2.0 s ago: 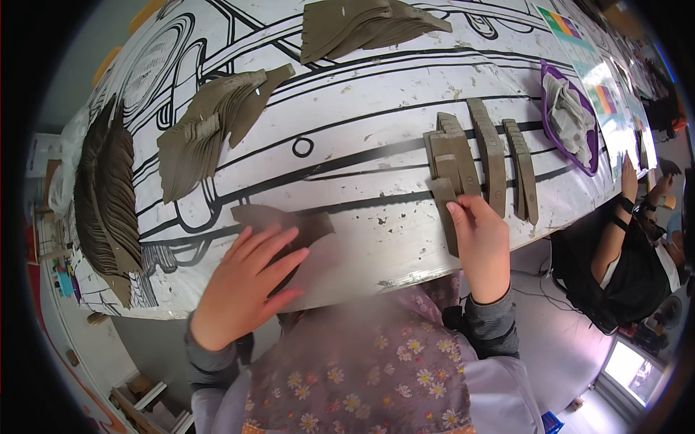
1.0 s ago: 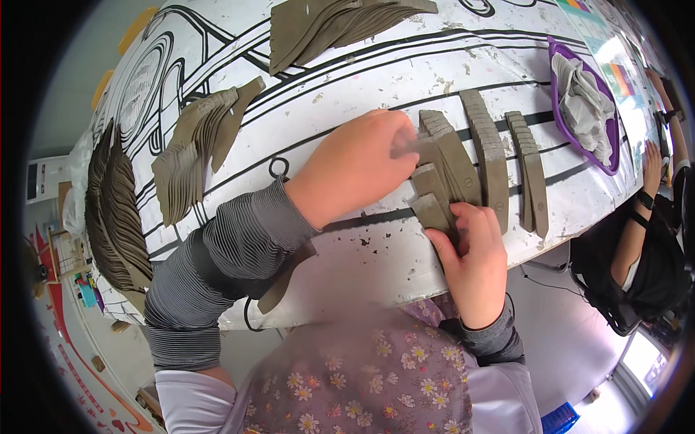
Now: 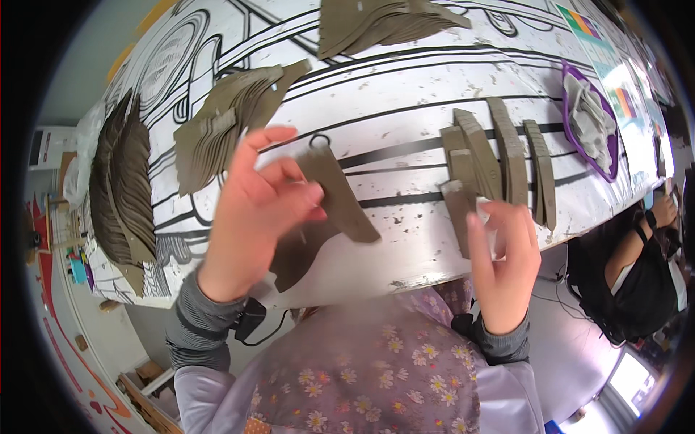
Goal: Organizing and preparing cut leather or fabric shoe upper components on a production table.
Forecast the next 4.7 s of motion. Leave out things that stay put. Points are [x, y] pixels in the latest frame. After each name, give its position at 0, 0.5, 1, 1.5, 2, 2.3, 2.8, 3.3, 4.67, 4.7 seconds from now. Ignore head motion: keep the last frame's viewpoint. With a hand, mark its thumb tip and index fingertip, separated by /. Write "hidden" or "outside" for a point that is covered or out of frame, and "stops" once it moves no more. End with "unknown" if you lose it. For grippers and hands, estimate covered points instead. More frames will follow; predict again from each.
flared olive leather piece with scalloped edge: [298, 250] [298, 250] [262, 228] [272, 234] stops
narrow olive leather strip: [340, 195] [353, 253] [415, 237] [371, 270] [368, 265] stops
left hand: [318, 187]/[299, 136] [341, 248]/[321, 216] [333, 259]/[337, 243] [328, 275]/[342, 262] [329, 274]/[341, 262] [330, 273]/[341, 263] [328, 275]/[340, 264] [330, 277]/[342, 264] [326, 276]/[343, 258] [326, 276]/[343, 258]
right hand: [472, 219]/[484, 208] [372, 248]/[379, 237] [408, 249]/[424, 237] [379, 281]/[375, 267] [380, 276]/[370, 261] stops

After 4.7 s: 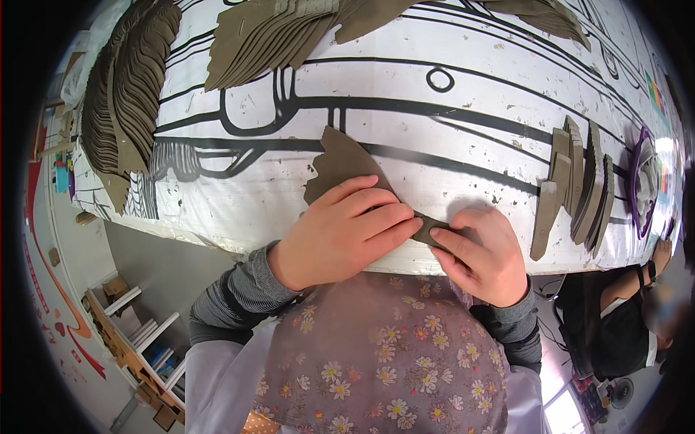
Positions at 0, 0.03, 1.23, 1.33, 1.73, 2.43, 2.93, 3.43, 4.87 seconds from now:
flared olive leather piece with scalloped edge: [344, 168] [344, 168] [344, 173] [344, 173] [368, 231] hidden hidden hidden [89, 237]
narrow olive leather strip: [443, 235] [443, 235] [449, 240] [454, 243] [474, 263] hidden hidden hidden [59, 188]
left hand: [384, 238]/[415, 222] [384, 238]/[415, 222] [374, 248]/[422, 229] [376, 246]/[424, 221] [375, 231]/[377, 193] [297, 130]/[305, 98] outside outside [64, 177]/[71, 155]
right hand: [444, 252]/[441, 233] [444, 252]/[441, 233] [440, 250]/[443, 233] [441, 249]/[450, 227] [495, 235]/[512, 225] unknown

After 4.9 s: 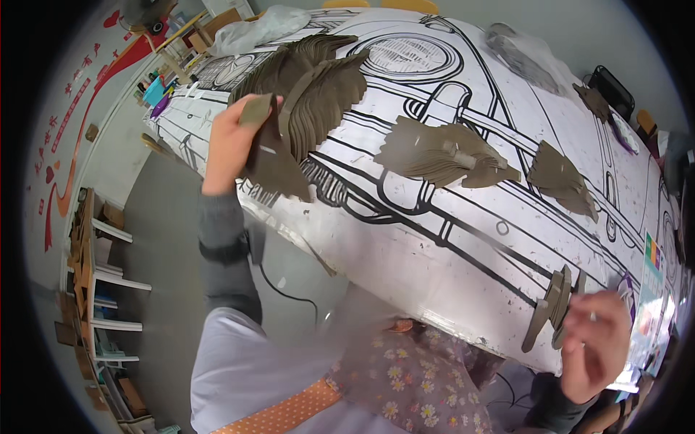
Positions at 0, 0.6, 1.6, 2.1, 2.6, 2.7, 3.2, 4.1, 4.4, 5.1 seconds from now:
flared olive leather piece with scalloped edge: [278, 168] [288, 151] [294, 124] stops
narrow olive leather strip: [258, 112] [300, 90] [325, 79] [325, 79] [325, 79] [325, 79] hidden hidden hidden hidden
narrow olive leather strip: [535, 327] [535, 327] [535, 327] [535, 327] [535, 327] [535, 327] [535, 327] [532, 322] [532, 325] [504, 328]
flared olive leather piece with scalloped edge: hidden hidden hidden [417, 143] [402, 149] [389, 158] [390, 193] [441, 285] [439, 281] [437, 259]
left hand: [275, 113]/[282, 107] [304, 125]/[278, 97] [389, 114]/[390, 86] [418, 150]/[422, 133] [407, 152]/[407, 133] [401, 160]/[402, 136] [385, 204]/[406, 175] [446, 297]/[460, 291] [449, 298]/[458, 293] [443, 311]/[457, 307]
right hand: [563, 342]/[569, 325] [544, 357]/[548, 353] [534, 360]/[539, 353] [530, 359]/[534, 352] [526, 355]/[530, 349] [528, 355]/[531, 349] [528, 352]/[532, 344] [530, 323]/[543, 322] [530, 325]/[540, 327] [495, 336]/[511, 331]

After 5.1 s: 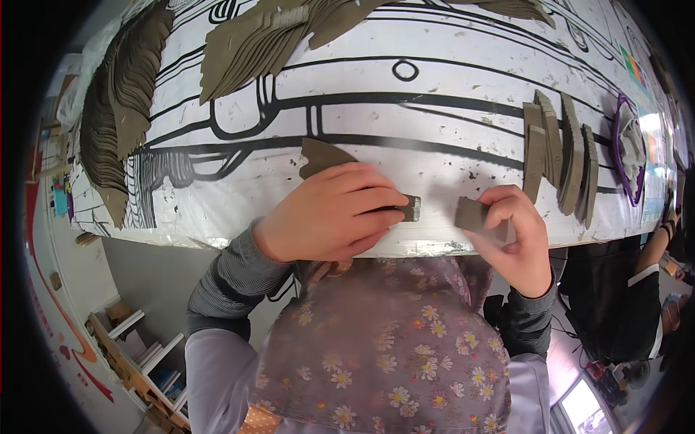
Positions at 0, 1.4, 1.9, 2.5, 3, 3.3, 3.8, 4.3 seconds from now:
narrow olive leather strip: [480, 219] [436, 217] stops
left hand: [380, 229]/[394, 218] [379, 231]/[400, 216] [382, 232]/[405, 217] [380, 230]/[405, 217] [379, 230]/[406, 217] [378, 230]/[406, 214] [376, 230]/[411, 209] [373, 230]/[412, 217]
right hand: [472, 233]/[493, 224] [438, 235]/[445, 219] [440, 234]/[446, 220] [440, 234]/[438, 215] stops

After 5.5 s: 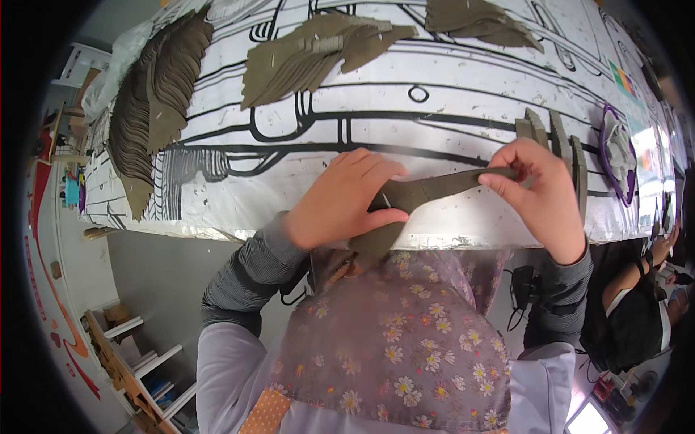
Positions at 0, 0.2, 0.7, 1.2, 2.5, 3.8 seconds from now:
narrow olive leather strip: [464, 180] [471, 128] hidden hidden hidden hidden
flared olive leather piece with scalloped edge: [382, 212] [402, 198] outside [352, 36] [395, 10] outside
left hand: [397, 211]/[401, 181] [389, 198]/[375, 181] [279, 86]/[286, 73] outside outside unknown
right hand: [487, 179]/[498, 170] [499, 102]/[505, 93] unknown

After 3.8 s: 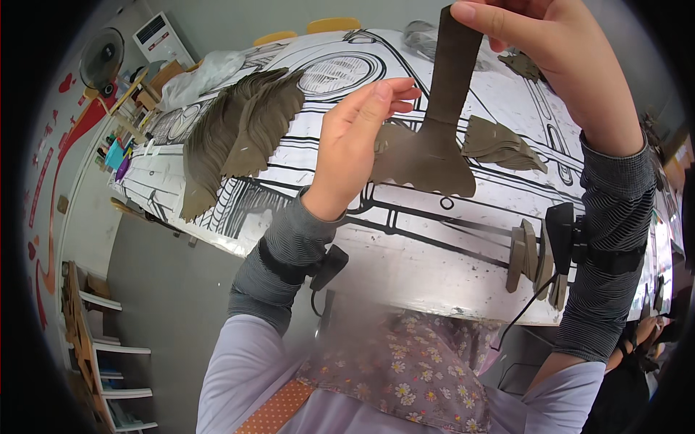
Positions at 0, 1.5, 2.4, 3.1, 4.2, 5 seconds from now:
narrow olive leather strip: [453, 67] [396, 90] [251, 106] [263, 93] [259, 102] hidden
flared olive leather piece with scalloped edge: [426, 163] [407, 181] [248, 163] [249, 156] [245, 162] [245, 162]
flared olive leather piece with scalloped edge: hidden hidden hidden hidden [349, 162] [397, 280]
left hand: [385, 83]/[412, 80] [414, 144]/[412, 134] [250, 122]/[236, 126] [255, 114]/[245, 114] [356, 163]/[357, 144] [420, 270]/[429, 259]
right hand: [454, 15]/[460, 23] [455, 37]/[458, 38] [516, 309]/[518, 305] [523, 313]/[523, 315] [511, 313]/[513, 311] [513, 265]/[525, 268]

